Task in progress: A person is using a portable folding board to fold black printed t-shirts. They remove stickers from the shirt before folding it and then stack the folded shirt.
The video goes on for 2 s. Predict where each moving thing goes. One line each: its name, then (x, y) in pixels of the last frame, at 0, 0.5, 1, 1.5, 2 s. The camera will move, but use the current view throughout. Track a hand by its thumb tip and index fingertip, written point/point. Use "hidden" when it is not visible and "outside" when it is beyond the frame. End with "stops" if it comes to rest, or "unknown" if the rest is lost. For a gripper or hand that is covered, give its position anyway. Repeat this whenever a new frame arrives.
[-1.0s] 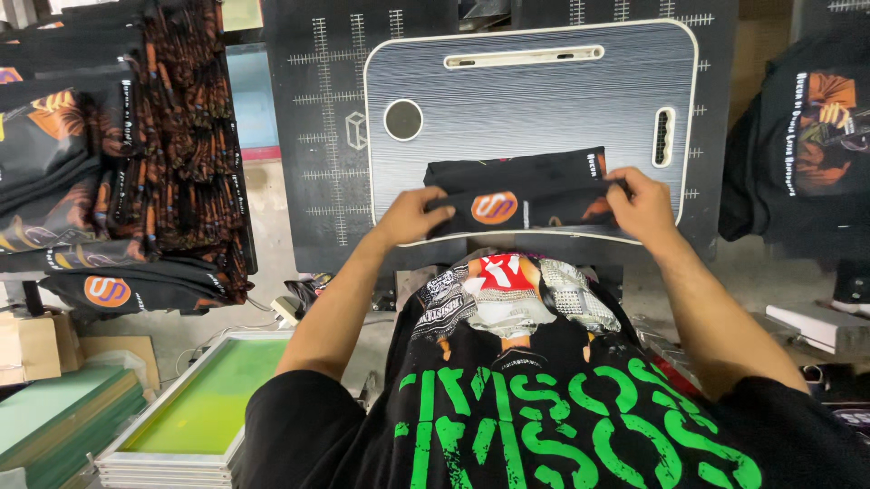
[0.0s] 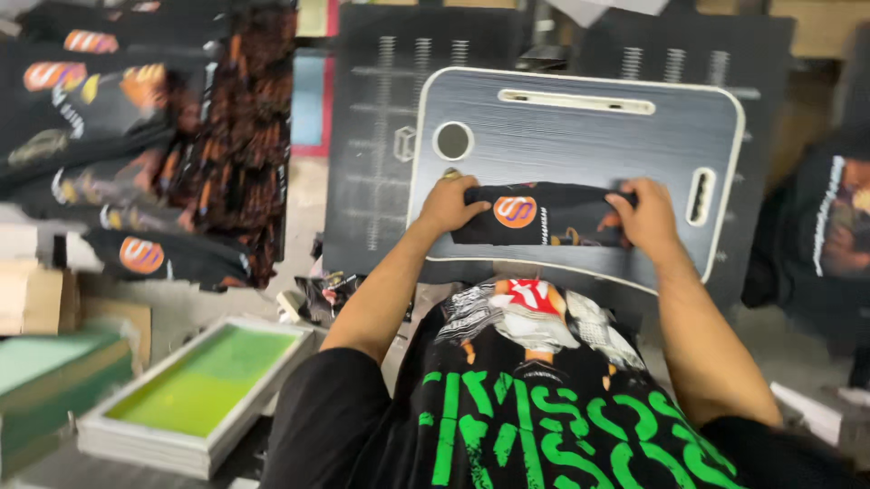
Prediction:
folded black printed t-shirt: (546, 215) (378, 126) (68, 133) (119, 85) (119, 85)
left hand: (490, 205)/(479, 188) (286, 136)/(276, 109) outside (58, 59)/(64, 34) (527, 184)/(538, 187)
right hand: (608, 197)/(625, 190) (458, 138)/(462, 115) (174, 148)/(129, 135) (335, 89)/(321, 79) (798, 248)/(836, 244)

